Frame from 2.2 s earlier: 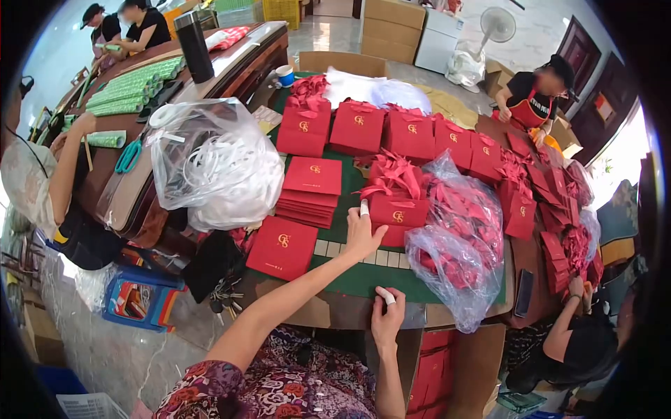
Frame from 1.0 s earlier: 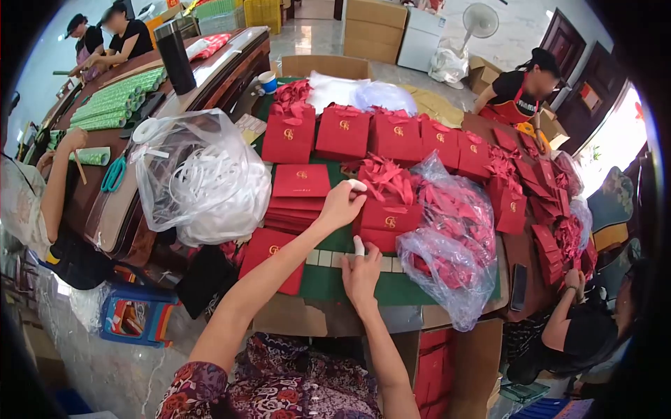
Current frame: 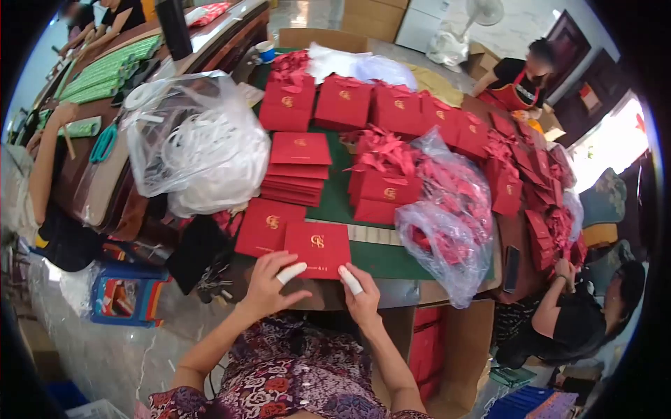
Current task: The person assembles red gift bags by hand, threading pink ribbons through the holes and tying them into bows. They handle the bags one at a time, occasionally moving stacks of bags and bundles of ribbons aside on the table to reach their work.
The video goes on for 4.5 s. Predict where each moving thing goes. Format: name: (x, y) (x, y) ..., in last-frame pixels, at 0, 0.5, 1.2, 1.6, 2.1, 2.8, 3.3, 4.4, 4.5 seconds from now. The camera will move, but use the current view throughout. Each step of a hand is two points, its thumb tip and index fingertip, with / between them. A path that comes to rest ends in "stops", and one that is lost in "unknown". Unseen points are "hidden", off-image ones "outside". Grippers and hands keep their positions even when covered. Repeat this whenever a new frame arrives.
red gift bag with gold logo: (317, 249) (336, 274) stops
pink ribbon: hidden hidden (403, 262) (372, 274) stops
left hand: (305, 291)/(302, 265) (310, 303)/(325, 297) (324, 299)/(330, 291) (372, 326)/(386, 324) outside outside outside (236, 212)/(236, 204) (232, 220)/(233, 212)
right hand: (344, 280)/(341, 267) (406, 270)/(414, 264) (385, 274)/(387, 272) (371, 295)/(375, 288) (401, 264)/(403, 267) (372, 287)/(374, 283) (360, 299)/(361, 295) (361, 305)/(363, 301) (361, 305)/(362, 301)

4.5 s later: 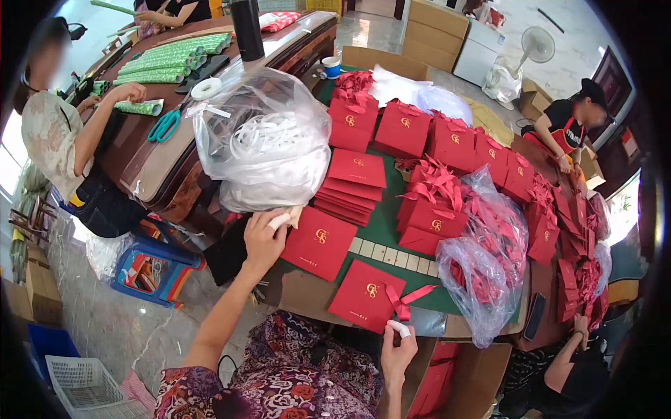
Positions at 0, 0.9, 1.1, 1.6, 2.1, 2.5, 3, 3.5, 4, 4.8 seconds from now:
pink ribbon: (403, 304) (403, 304) (403, 304) (403, 304) (403, 304) (403, 304) (403, 304) (405, 315) (396, 321) (395, 300)
crumpled beige tissue: (292, 217) hidden hidden (375, 341) (329, 282) (304, 246) (282, 214) (275, 214) (282, 220) (282, 220)
left hand: (283, 224)/(285, 217) outside outside (352, 319)/(365, 304) outside (258, 410)/outside (281, 224)/(285, 219) (291, 223)/(292, 213) (383, 290)/(386, 267) (379, 290)/(384, 282)
right hand: (389, 328)/(391, 324) (368, 325)/(370, 320) (366, 325)/(368, 320) (364, 335)/(366, 328) (371, 327)/(372, 321) (375, 324)/(376, 319) (435, 305)/(438, 301) (437, 290)/(440, 294) (398, 302)/(402, 296) (392, 293)/(396, 289)

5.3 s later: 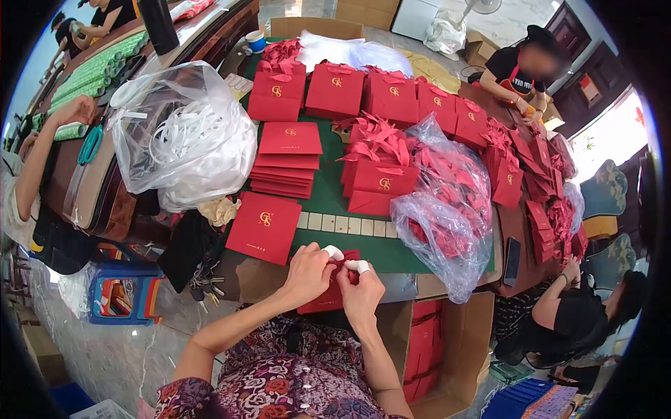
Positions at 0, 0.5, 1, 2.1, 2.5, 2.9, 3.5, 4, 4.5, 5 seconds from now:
red gift bag with gold logo: (330, 283) (328, 288) (329, 291) (339, 299) (324, 296) (335, 290) (326, 294) (327, 296) (331, 293) (342, 285)
pink ribbon: (351, 272) (352, 272) (357, 273) (366, 297) (351, 283) (359, 272) (343, 262) (348, 268) stops
left hand: (332, 267)/(336, 257) (332, 268)/(336, 261) (344, 276)/(337, 265) (344, 288)/(345, 282) (336, 279)/(331, 270) (328, 274)/(324, 250) (310, 278)/(309, 266) (317, 272)/(319, 269) (314, 278)/(319, 269) (314, 279)/(317, 270)
right hand: (344, 269)/(350, 263) (344, 269)/(351, 266) (363, 270)/(364, 262) (353, 268)/(352, 267) (368, 252)/(376, 246) (371, 266)/(376, 256) (332, 275)/(334, 269) (330, 285)/(333, 279) (329, 283)/(331, 279) (322, 280)/(325, 274)

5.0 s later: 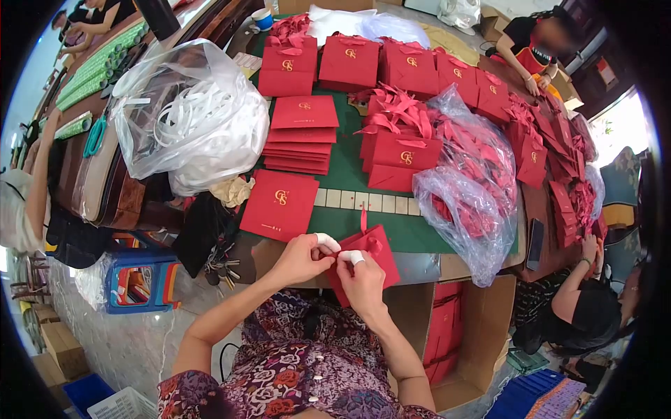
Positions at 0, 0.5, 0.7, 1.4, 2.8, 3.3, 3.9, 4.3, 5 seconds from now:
red gift bag with gold logo: (362, 266) (359, 265) (357, 269) (356, 278) (356, 278) (375, 266) (361, 284) (351, 254) (364, 246)
pink ribbon: (370, 244) (378, 242) (356, 259) (353, 271) (369, 273) (388, 259) (390, 228) (367, 204) (346, 193)
left hand: (332, 260)/(335, 251) (336, 261)/(338, 245) (340, 261)/(340, 246) (344, 259)/(346, 251) (368, 235)/(364, 233) (364, 274)/(357, 236) (347, 293)/(352, 255) (339, 249)/(340, 234) (351, 269)/(350, 247)
right hand: (341, 261)/(344, 255) (348, 259)/(351, 252) (357, 248)/(360, 242) (354, 238)/(360, 238) (374, 229)/(371, 223) (411, 221)/(405, 221) (404, 213)/(402, 209) (348, 292)/(370, 255) (365, 270)/(365, 259)

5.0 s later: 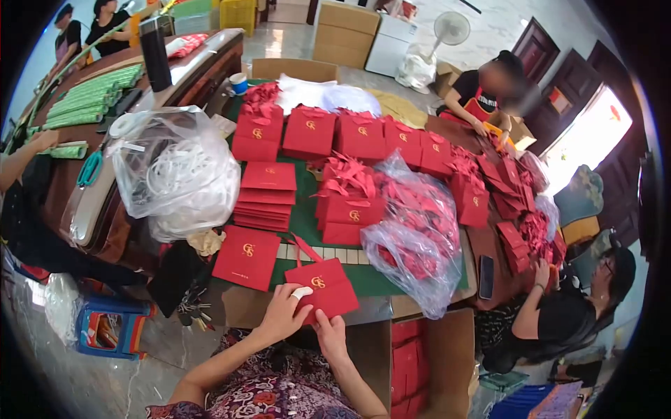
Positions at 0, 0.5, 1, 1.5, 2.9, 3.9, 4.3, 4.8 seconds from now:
red gift bag with gold logo: (321, 290) (319, 294) (319, 295) (317, 289) (320, 292) (316, 296) (312, 302) (301, 306)
pink ribbon: (304, 246) (307, 247) (305, 250) (308, 249) (308, 245) (308, 247) (309, 254) (318, 264)
pink ribbon: hidden hidden (382, 265) (364, 288) (370, 277) (370, 277) (375, 276) (347, 312)
left hand: (310, 308)/(308, 290) (306, 312)/(307, 296) (315, 307)/(317, 295) (330, 317)/(339, 307) (319, 282)/(316, 263) (318, 281)/(319, 269) (319, 288)/(318, 279) (318, 298)/(325, 295)
right hand: (323, 311)/(322, 303) (388, 279)/(391, 273) (377, 281)/(380, 279) (345, 316)/(342, 314) (336, 282)/(338, 277) (330, 281)/(335, 276) (339, 280)/(341, 276) (332, 292)/(327, 286)

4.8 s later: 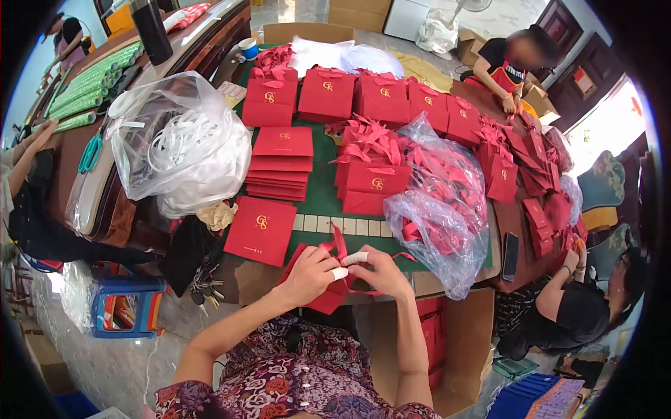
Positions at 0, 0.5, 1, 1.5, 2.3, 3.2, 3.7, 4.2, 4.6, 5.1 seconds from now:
red gift bag with gold logo: (318, 285) (327, 287) (325, 280) (327, 280) (319, 278) (316, 285) (318, 293) (325, 292) (330, 299) (331, 295)
pink ribbon: (338, 239) (341, 244) (332, 225) (325, 230) (320, 230) (330, 233) (333, 236) (331, 240) (336, 246) (340, 247)
pink ribbon: (367, 291) (393, 260) (371, 275) (344, 252) (338, 242) (346, 256) (345, 253) (350, 262) (340, 284) (343, 294)
left hand: (337, 275)/(344, 272) (342, 278)/(345, 270) (336, 258)/(336, 248) (341, 263)/(343, 252) (312, 263)/(311, 248) (311, 261)/(311, 255) (311, 263)/(315, 252) (322, 269)/(317, 261) (328, 279)/(324, 267) (330, 277)/(327, 273)
right hand: (352, 269)/(346, 262) (349, 252)/(347, 254) (392, 263)/(399, 268) (353, 274)/(354, 263) (343, 264)/(345, 255) (323, 263)/(327, 261) (321, 265)/(327, 264) (322, 271)/(329, 265) (334, 263)/(333, 259) (337, 264)/(338, 263)

